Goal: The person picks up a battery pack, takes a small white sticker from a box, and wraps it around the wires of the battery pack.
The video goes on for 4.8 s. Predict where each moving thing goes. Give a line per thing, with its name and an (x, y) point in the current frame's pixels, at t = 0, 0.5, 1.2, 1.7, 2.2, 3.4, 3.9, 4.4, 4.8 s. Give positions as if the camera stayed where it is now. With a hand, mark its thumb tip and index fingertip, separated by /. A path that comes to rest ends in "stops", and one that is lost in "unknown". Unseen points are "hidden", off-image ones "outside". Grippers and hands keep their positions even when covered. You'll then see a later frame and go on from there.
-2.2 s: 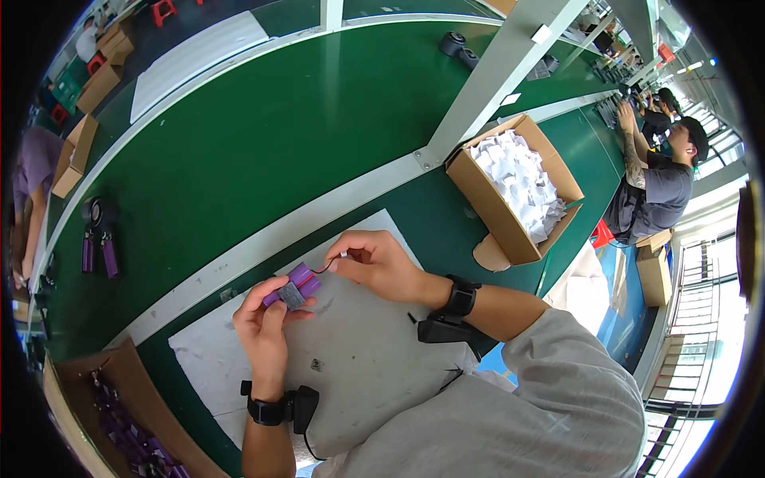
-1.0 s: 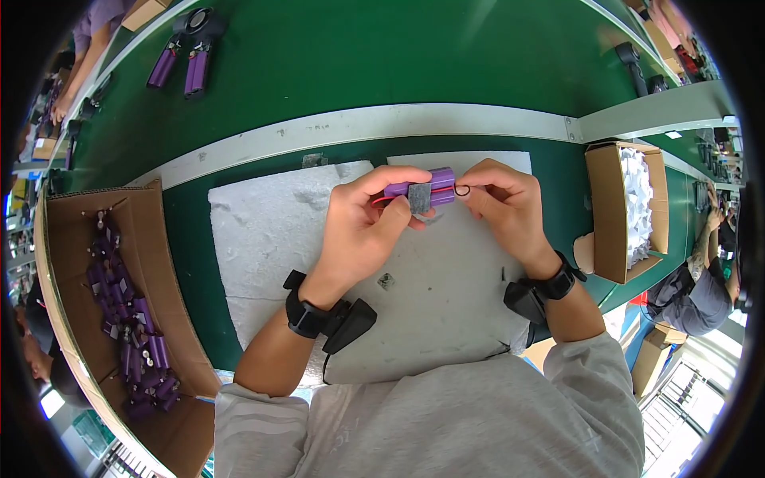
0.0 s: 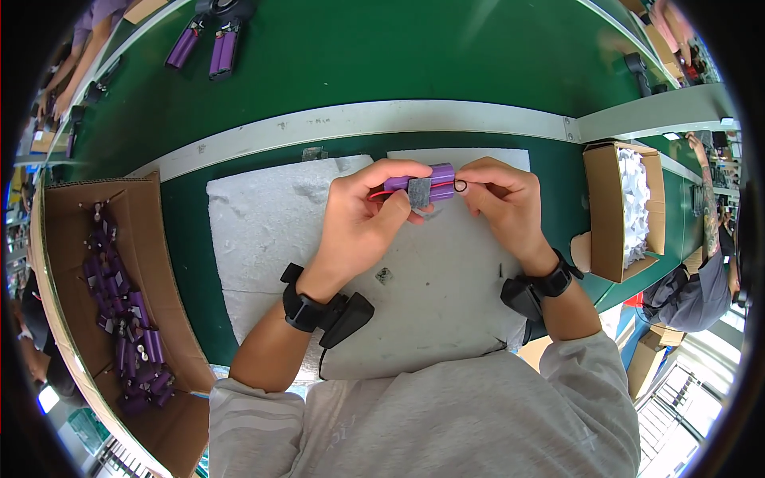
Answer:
right hand: (464, 188)/(455, 178) (469, 181)/(461, 172) (464, 188)/(472, 176) (465, 187)/(469, 174) (466, 185)/(469, 170) (466, 185)/(470, 172) (463, 187)/(460, 174) stops

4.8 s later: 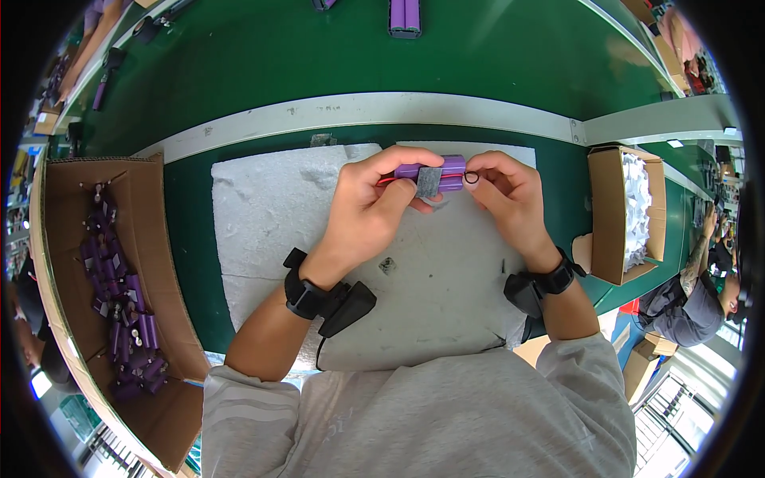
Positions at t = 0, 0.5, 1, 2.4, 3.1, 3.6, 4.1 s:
purple battery pack with wires: (429, 178) (428, 176) (429, 176) (405, 159) (409, 161) (415, 165) (417, 167)
right hand: (467, 180)/(465, 169) (467, 179)/(462, 169) (467, 178)/(464, 173) (478, 167)/(475, 166) (482, 162)/(477, 158) (474, 172)/(472, 162) (477, 169)/(474, 163)

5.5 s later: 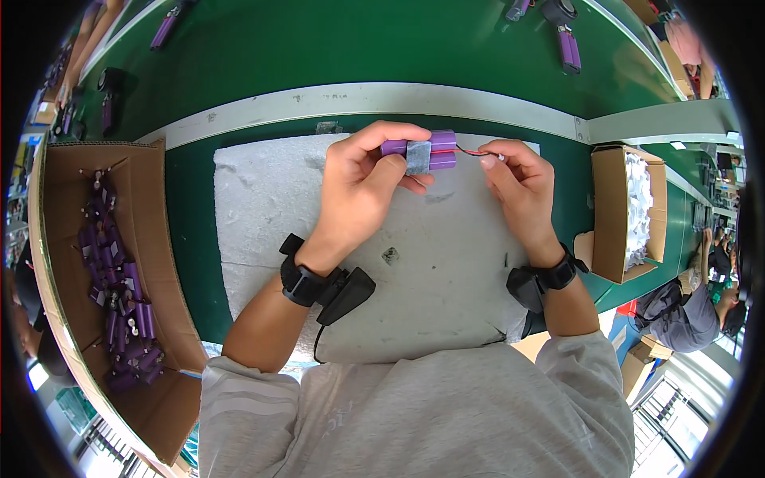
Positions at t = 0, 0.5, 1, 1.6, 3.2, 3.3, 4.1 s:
purple battery pack with wires: (420, 153) (421, 154) (423, 155) (426, 159) stops
left hand: (398, 158)/(428, 136) (399, 158)/(429, 136) (405, 162)/(433, 139) (409, 164)/(436, 144) stops
right hand: (485, 158)/(481, 150) (484, 159)/(479, 151) (483, 160)/(478, 155) (482, 163)/(475, 158) (476, 168)/(471, 165) (476, 168)/(471, 165) (475, 168)/(469, 159)

